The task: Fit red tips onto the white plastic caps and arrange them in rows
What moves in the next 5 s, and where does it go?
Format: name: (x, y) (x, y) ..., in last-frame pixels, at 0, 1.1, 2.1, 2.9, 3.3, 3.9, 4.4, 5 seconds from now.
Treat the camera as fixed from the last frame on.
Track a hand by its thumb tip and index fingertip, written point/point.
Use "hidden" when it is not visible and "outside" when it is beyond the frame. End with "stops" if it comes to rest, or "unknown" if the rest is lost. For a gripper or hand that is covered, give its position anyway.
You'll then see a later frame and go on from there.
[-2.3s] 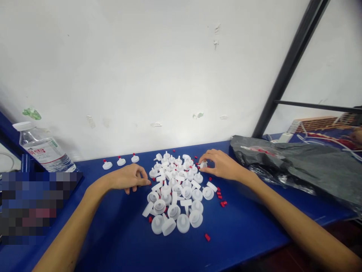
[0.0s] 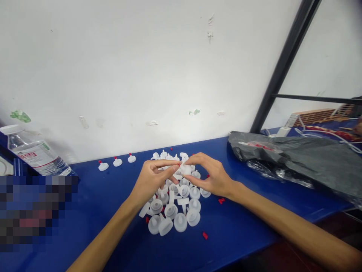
white plastic cap: (184, 169) (144, 160) hidden (144, 157) stops
white plastic cap: hidden hidden hidden (202, 152) (205, 148) (203, 145) (194, 154) (190, 162)
small red tip: (180, 164) hidden hidden (143, 152) stops
small red tip: (170, 150) (170, 150) (170, 150) hidden hidden (180, 141) (178, 156) (184, 163)
left hand: (181, 166)/(181, 164) (144, 157)/(144, 155) (156, 154)/(154, 153) (201, 149)/(197, 160) (171, 146)/(170, 145) (180, 141)/(181, 143) (176, 160)/(180, 157) (181, 165)/(187, 164)
right hand: (187, 177)/(186, 166) (193, 169)/(186, 160) (196, 164)/(188, 159) (194, 160)/(190, 143) (197, 153)/(197, 148) (199, 149)/(197, 144) (192, 161)/(191, 152) (189, 170)/(189, 159)

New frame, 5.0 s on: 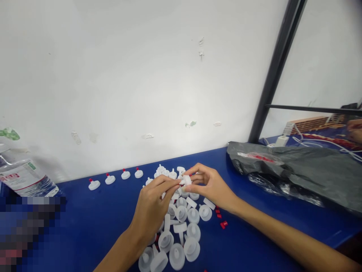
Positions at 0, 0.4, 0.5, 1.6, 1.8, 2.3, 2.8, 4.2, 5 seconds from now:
white plastic cap: (187, 181) (186, 183) (187, 180) (150, 170) (150, 170) (149, 171) stops
white plastic cap: hidden hidden hidden hidden hidden hidden (198, 164) (197, 168) (190, 178)
small red tip: (180, 182) (181, 182) (182, 179) hidden hidden hidden (146, 167) stops
left hand: (177, 185)/(184, 182) (176, 186)/(185, 185) (178, 185)/(185, 182) (145, 170)/(148, 171) (149, 166)/(151, 164) (159, 163)/(159, 168) (194, 155)/(196, 161) (180, 166)/(179, 167) (191, 177)/(188, 169)
right hand: (185, 190)/(186, 177) (185, 192)/(186, 179) (186, 188)/(186, 177) (193, 170)/(190, 173) (197, 164)/(194, 167) (202, 158)/(199, 160) (198, 164)/(196, 157) (193, 174)/(199, 157) (189, 180)/(194, 167)

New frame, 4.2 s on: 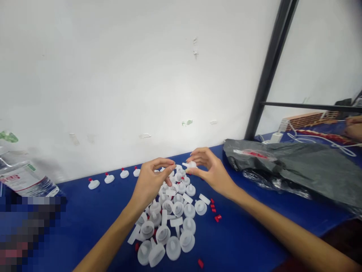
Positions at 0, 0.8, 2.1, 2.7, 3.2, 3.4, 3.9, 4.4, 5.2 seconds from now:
white plastic cap: (191, 165) (186, 175) (87, 194) stops
white plastic cap: (195, 170) (195, 170) (195, 170) (194, 170) (194, 167) (194, 167) (190, 167) (176, 187) (173, 190)
small red tip: (174, 165) (179, 170) hidden (83, 189) stops
small red tip: hidden hidden hidden hidden hidden hidden (144, 186) (162, 190) (163, 190)
left hand: (176, 164)/(175, 165) (186, 175)/(184, 167) (91, 181)/(87, 182) (140, 191)/(138, 197) (145, 199)/(144, 200) (146, 200)/(143, 202) (142, 182)/(144, 187) (167, 192)/(168, 188) (170, 190)/(172, 186)
right hand: (188, 172)/(194, 156) (184, 177)/(189, 165) (195, 160)/(193, 163) (195, 172)/(189, 168) (194, 169)/(191, 166) (194, 168)/(191, 166) (189, 170)/(188, 165) (178, 194)/(177, 182) (178, 195)/(178, 182)

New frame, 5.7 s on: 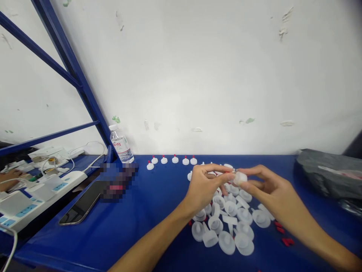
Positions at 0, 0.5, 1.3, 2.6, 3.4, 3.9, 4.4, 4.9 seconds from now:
white plastic cap: (240, 179) hidden hidden hidden (165, 164) stops
white plastic cap: hidden hidden hidden hidden (281, 154) (269, 162) (268, 164) (270, 160)
small red tip: (234, 173) hidden hidden hidden (164, 159) stops
left hand: (239, 176)/(236, 174) (174, 154)/(175, 153) (167, 156)/(167, 154) (192, 169)/(191, 171) (264, 210)/(266, 215) (272, 227)/(275, 231) (281, 237)/(288, 244) (238, 166)/(237, 167)
right hand: (238, 183)/(238, 176) (258, 167)/(252, 163) (264, 164)/(254, 165) (257, 169)/(249, 169) (271, 157)/(267, 150) (262, 165)/(257, 157) (260, 167)/(256, 161) (262, 164)/(262, 151)

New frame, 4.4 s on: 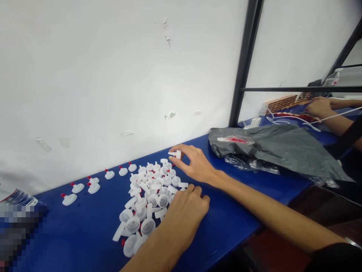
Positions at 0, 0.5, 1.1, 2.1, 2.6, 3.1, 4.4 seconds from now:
white plastic cap: (177, 154) (177, 151) (170, 161) (159, 181) (159, 179) (134, 163) hidden
small red tip: hidden (157, 165) (118, 194) (150, 183) (152, 180) (127, 164) hidden
left hand: (196, 207)/(201, 208) (154, 166)/(157, 166) (121, 191)/(120, 193) (154, 184)/(157, 184) (153, 180)/(158, 175) (126, 166)/(129, 163) (127, 192)/(126, 192)
right hand: (172, 160)/(170, 154) (172, 156)/(172, 144) (169, 166)/(167, 157) (160, 190)/(157, 177) (157, 189)/(157, 173) (159, 182)/(158, 161) (174, 178)/(173, 180)

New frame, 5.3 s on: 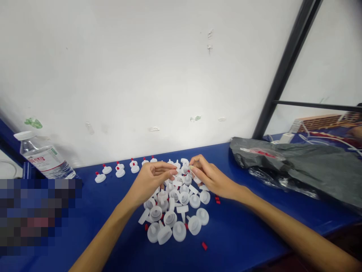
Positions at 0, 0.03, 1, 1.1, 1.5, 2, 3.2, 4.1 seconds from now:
white plastic cap: (191, 169) (191, 170) (194, 180) (194, 180) (195, 179) (192, 180) (146, 167) hidden
small red tip: (175, 172) (177, 173) (187, 177) (187, 177) (188, 174) (188, 173) hidden hidden
left hand: (177, 171)/(178, 170) (179, 172)/(180, 171) (191, 178)/(192, 178) (190, 178)/(192, 177) (191, 177)/(192, 174) (188, 176)/(188, 171) (145, 163)/(147, 162) (147, 163)/(146, 159)
right hand: (192, 169)/(192, 169) (192, 170)/(191, 168) (187, 185)/(192, 178) (187, 184)/(192, 177) (187, 178)/(193, 175) (187, 181)/(191, 172) (189, 176)/(186, 173) (199, 187)/(196, 185)

